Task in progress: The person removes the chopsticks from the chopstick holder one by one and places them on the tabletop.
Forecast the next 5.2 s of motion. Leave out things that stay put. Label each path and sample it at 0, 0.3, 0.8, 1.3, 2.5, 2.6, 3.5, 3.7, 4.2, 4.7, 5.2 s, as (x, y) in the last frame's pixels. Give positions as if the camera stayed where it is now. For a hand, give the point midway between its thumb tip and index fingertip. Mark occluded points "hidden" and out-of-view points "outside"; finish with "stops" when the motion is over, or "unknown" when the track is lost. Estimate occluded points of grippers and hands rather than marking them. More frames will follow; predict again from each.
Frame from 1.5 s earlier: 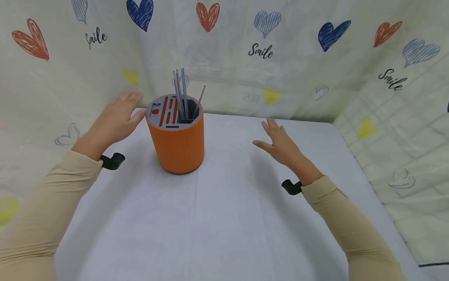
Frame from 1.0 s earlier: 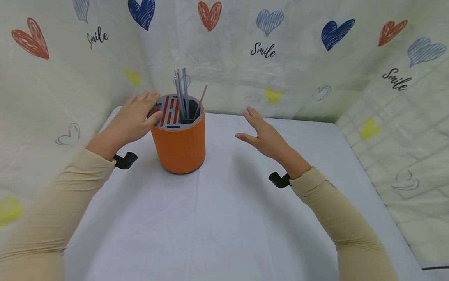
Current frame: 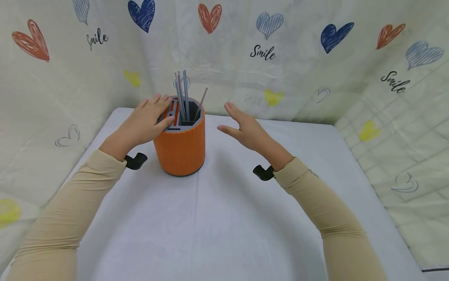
pink chopstick: (201, 104) (201, 104) (201, 104) (200, 106) (204, 93) (207, 89) (244, 89) (238, 113) (229, 146) (223, 160) (218, 166)
right hand: (227, 115) (224, 115) (218, 105) (209, 97) (212, 77) (216, 71) (261, 56) (250, 80) (236, 113) (228, 132) (225, 139)

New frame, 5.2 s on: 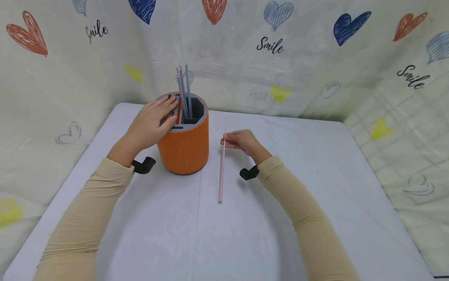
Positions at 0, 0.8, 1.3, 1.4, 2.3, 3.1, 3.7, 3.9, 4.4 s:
pink chopstick: (222, 165) (222, 171) stops
right hand: (229, 137) (228, 146) (229, 147) (229, 147) (235, 142) (233, 106) (220, 91) (210, 89) (196, 91)

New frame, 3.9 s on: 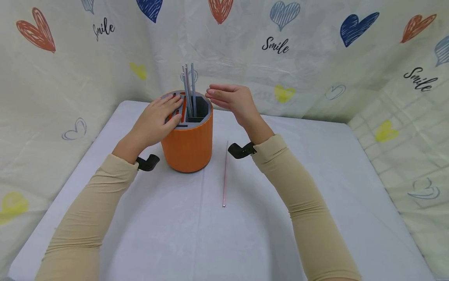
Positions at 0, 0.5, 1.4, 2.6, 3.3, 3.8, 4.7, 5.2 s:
light blue chopstick: hidden hidden (190, 98) (193, 79) (238, 60) (246, 113) (235, 165) (235, 168)
right hand: (215, 88) (201, 90) (196, 92) (199, 65) (262, 30) (263, 85) (245, 141) (243, 145)

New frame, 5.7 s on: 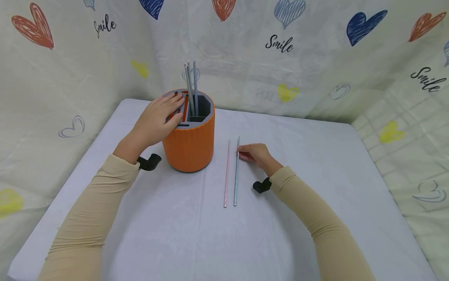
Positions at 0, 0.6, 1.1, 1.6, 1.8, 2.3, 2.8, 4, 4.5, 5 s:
purple chopstick: hidden hidden hidden hidden hidden hidden (196, 89) (206, 75) (222, 54) (262, 53)
right hand: (245, 147) (245, 149) (241, 110) (226, 88) (220, 84) (209, 78) (203, 79) (212, 56) (235, 29) (289, 17)

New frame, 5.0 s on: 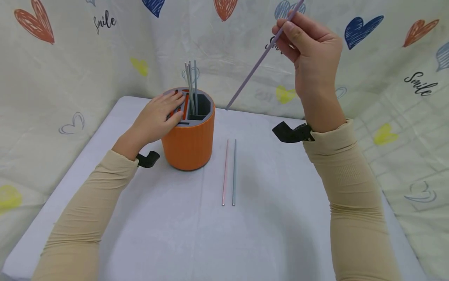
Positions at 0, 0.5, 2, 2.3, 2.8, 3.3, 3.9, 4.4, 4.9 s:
purple chopstick: (265, 55) (264, 117) (246, 168) (245, 169) (245, 170) stops
right hand: (292, 20) (275, 89) (252, 145) (252, 147) (251, 148) (251, 148) (253, 148) (250, 122) (232, 98)

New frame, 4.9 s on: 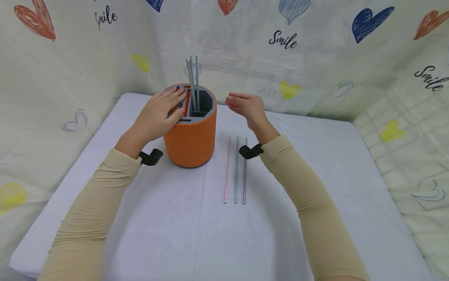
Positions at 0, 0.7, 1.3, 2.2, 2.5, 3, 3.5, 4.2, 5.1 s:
light blue chopstick: (197, 84) (197, 84) (197, 84) (202, 77) (207, 67) (234, 43) (275, 66) (262, 151) (260, 166)
right hand: (234, 95) (214, 76) (206, 72) (205, 61) (213, 45) (257, 4) (296, 37) (271, 122) (267, 140)

